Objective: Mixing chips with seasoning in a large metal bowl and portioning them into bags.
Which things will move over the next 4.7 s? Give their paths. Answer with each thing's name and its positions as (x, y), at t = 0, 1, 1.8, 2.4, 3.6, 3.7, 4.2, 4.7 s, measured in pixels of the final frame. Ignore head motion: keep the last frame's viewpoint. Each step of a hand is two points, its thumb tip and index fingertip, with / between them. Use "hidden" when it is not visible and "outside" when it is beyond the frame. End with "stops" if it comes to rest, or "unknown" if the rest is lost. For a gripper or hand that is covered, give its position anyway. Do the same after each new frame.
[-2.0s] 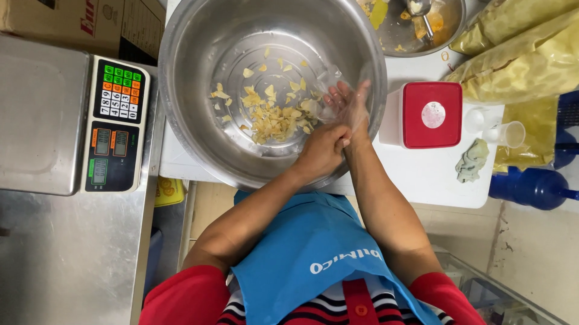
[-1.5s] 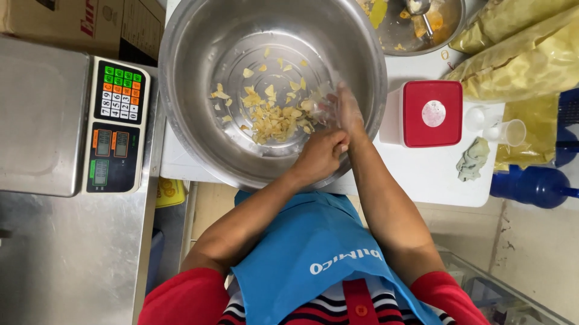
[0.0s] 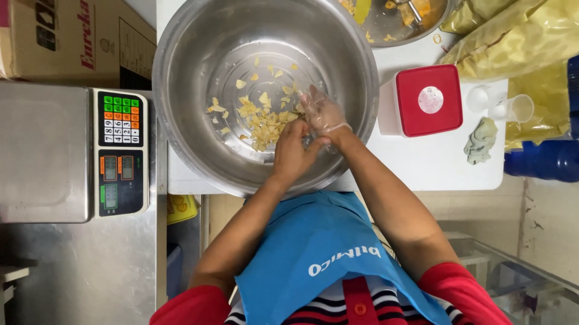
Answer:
left hand: (329, 139)/(313, 131) (355, 156)/(325, 128) (337, 137)/(333, 138) (347, 159)/(335, 139) (344, 148)/(335, 154) (353, 146)/(337, 140) (357, 144)/(343, 152) (374, 183)/(374, 177)
right hand: (303, 104)/(303, 88) (362, 70)/(324, 72) (364, 64)/(342, 64) (376, 64)/(351, 63) (360, 70)/(353, 62) (357, 67)/(352, 59) (370, 70)/(346, 70) (427, 99)/(422, 86)

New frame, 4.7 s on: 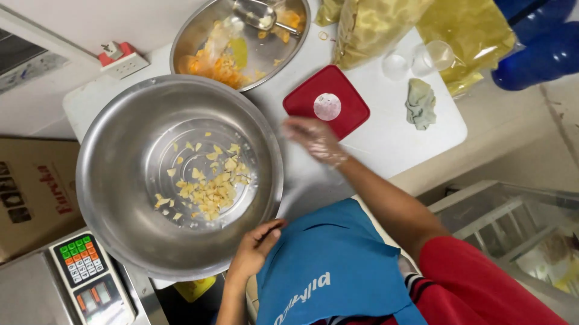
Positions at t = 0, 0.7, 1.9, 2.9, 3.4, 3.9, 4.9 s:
red square lid: (327, 106) (319, 122) (337, 129) (365, 103) (312, 155) stops
white plastic container: (317, 126) (321, 133) (333, 143) (323, 141) (326, 135) (264, 127) (321, 72)
pile of yellow chips: hidden hidden hidden (319, 143) (316, 143) (280, 150) (209, 163)
left hand: (279, 232)/(285, 220) (312, 150)/(296, 145) (326, 149)/(300, 143) (304, 231)/(299, 234) (285, 238)/(280, 235) (266, 248)/(263, 236) (278, 256)/(282, 257)
right hand: (287, 132)/(281, 121) (352, 128)/(352, 124) (352, 125)/(356, 118) (382, 119)/(398, 103) (348, 181)/(341, 169) (293, 136)/(288, 136) (358, 85)/(364, 92)

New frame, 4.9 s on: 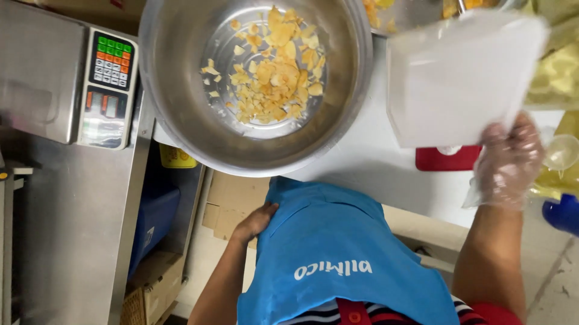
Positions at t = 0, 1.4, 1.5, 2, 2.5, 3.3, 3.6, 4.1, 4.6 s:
red square lid: (448, 156) (495, 140) (529, 149) (460, 132) (446, 115) (428, 112) (431, 101) (446, 96) outside
white plastic container: (461, 79) (395, 123) (397, 125) (427, 136) (431, 125) (426, 123) (428, 110) (467, 111) outside
left hand: (278, 200)/(277, 201) (375, 151)/(364, 124) (375, 149)/(366, 124) (404, 167)/(396, 129) (380, 170)/(377, 145) (249, 151)/(255, 128) (254, 170)/(256, 148) (243, 181)/(247, 162) (158, 156)/(173, 147)
right hand: (494, 124)/(493, 136) (483, 165)/(487, 168) (520, 174)/(526, 176) (479, 152)/(477, 153) (453, 150)/(455, 152) (434, 157)/(430, 162) (429, 138)/(425, 144) (470, 142)/(461, 153) outside

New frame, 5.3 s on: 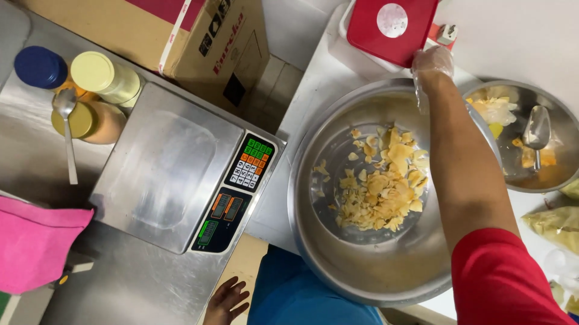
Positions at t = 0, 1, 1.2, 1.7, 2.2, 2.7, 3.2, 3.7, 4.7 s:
red square lid: (392, 22) (393, 26) (401, 26) (389, 37) hidden hidden hidden hidden hidden
pile of yellow chips: (382, 182) (382, 182) (382, 182) (382, 182) (378, 185) (372, 191) (370, 192) (374, 192) (384, 198)
left hand: (239, 280)/(237, 277) (247, 272)/(244, 268) (250, 270)/(246, 267) (258, 273)/(254, 264) (294, 301)/(280, 294) outside outside/(276, 322) outside/(277, 320) outside/(280, 321)
right hand: (421, 63)/(421, 66) (423, 69)/(421, 77) (421, 78)/(420, 82) (423, 64)/(423, 80) (390, 195)/(407, 179) (401, 240)/(383, 222) (397, 189)/(391, 168) (394, 171)/(396, 162) (433, 163)/(430, 162)

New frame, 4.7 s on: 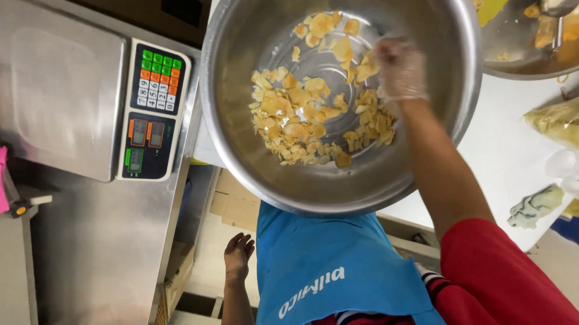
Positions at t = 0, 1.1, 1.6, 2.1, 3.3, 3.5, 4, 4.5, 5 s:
large metal bowl: (340, 83) (340, 83) (333, 90) (333, 91) (332, 106) (336, 102) (346, 96) stops
pile of yellow chips: (312, 99) (309, 120) (309, 126) (306, 118) (308, 137) (308, 134) (315, 114) (309, 108) (312, 113)
left hand: (247, 237)/(244, 233) (241, 199)/(238, 190) (224, 158)/(223, 150) (224, 149)/(230, 145) (232, 152)/(235, 150) (232, 148)/(234, 146) (239, 144)/(242, 144) stops
right hand: (386, 48)/(383, 48) (363, 86)/(360, 95) unknown

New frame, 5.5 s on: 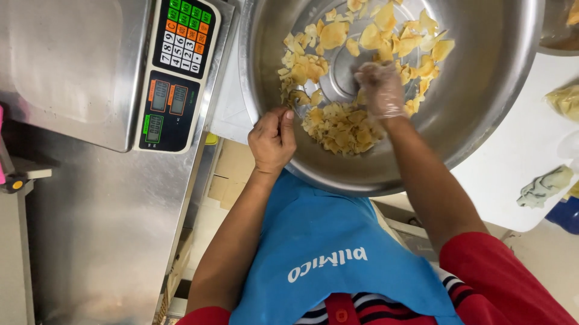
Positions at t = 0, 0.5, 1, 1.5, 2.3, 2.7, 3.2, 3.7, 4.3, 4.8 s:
pile of yellow chips: (357, 79) (356, 81) (354, 73) (356, 83) (356, 80) (358, 79) (357, 83) (359, 84) (364, 79) (356, 91)
right hand: (359, 73)/(362, 76) (464, 28)/(453, 30) (319, 77)/(321, 81) (537, 3)/(541, 11) (371, 60)/(378, 58) (393, 60)/(391, 61) (355, 53)/(344, 41) (341, 64)/(343, 51) (306, 101)/(309, 107) (448, 52)/(443, 55)

